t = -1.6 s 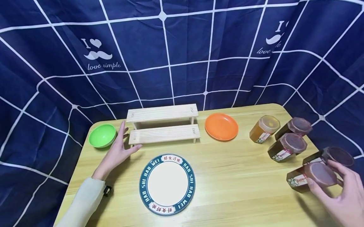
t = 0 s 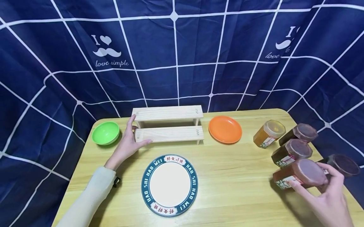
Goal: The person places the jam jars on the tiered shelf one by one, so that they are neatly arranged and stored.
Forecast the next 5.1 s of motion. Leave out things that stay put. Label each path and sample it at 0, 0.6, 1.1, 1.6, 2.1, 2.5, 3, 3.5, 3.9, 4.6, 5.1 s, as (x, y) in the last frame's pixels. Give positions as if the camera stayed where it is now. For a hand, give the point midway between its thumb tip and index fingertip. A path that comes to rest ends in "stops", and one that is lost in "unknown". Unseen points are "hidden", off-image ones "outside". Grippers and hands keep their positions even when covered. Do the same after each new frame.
red jam jar: (299, 175) (253, 148) (220, 125) (194, 111) (174, 105) (164, 102) (158, 103) stops
right hand: (314, 175) (266, 146) (230, 121) (203, 105) (181, 99) (170, 95) (163, 96) (164, 95) (172, 93) (195, 96) (221, 103)

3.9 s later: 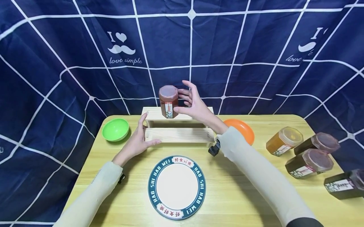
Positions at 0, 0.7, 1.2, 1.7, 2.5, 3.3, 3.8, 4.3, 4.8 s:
right hand: (185, 94) (209, 98) (237, 107) (284, 122) (338, 152) (329, 162) (324, 163) (321, 163) (314, 164)

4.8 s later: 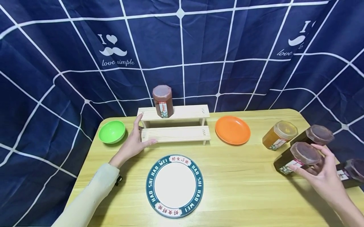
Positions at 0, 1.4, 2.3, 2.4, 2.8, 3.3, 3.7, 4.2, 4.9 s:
dark brown jam jar: (296, 158) (253, 129) (218, 109) (215, 107) (204, 101) (192, 101) (189, 101) stops
right hand: (310, 157) (266, 127) (228, 105) (225, 103) (212, 97) (199, 96) (195, 96) (195, 95) (208, 96)

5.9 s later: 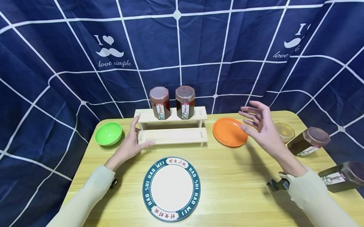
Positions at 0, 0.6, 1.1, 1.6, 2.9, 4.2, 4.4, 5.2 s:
yellow jam jar: (283, 134) (283, 134) (283, 134) (283, 134) (276, 139) (264, 138) (256, 138) (217, 137)
right hand: (252, 114) (291, 125) (299, 130) (294, 135) (286, 137) (274, 136) (267, 136) (225, 134)

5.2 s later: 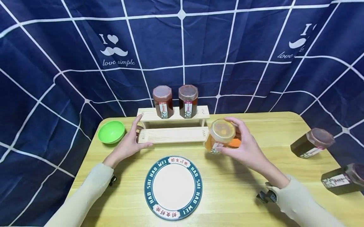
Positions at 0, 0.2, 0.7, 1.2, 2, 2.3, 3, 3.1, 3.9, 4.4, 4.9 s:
yellow jam jar: (220, 136) (211, 137) (189, 132) (168, 129) (153, 128) stops
right hand: (228, 134) (218, 134) (194, 129) (173, 125) (157, 125) (156, 125) (157, 125) (157, 125) (183, 128) (222, 129) (269, 132)

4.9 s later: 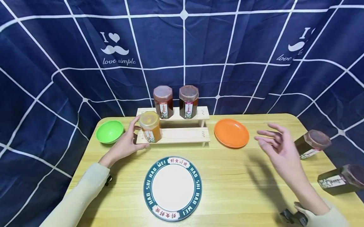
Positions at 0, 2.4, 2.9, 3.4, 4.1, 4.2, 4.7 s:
blackish-purple jam jar: (342, 180) (342, 180) hidden hidden (327, 167) (321, 164) (287, 148)
right hand: (269, 133) (354, 178) unknown

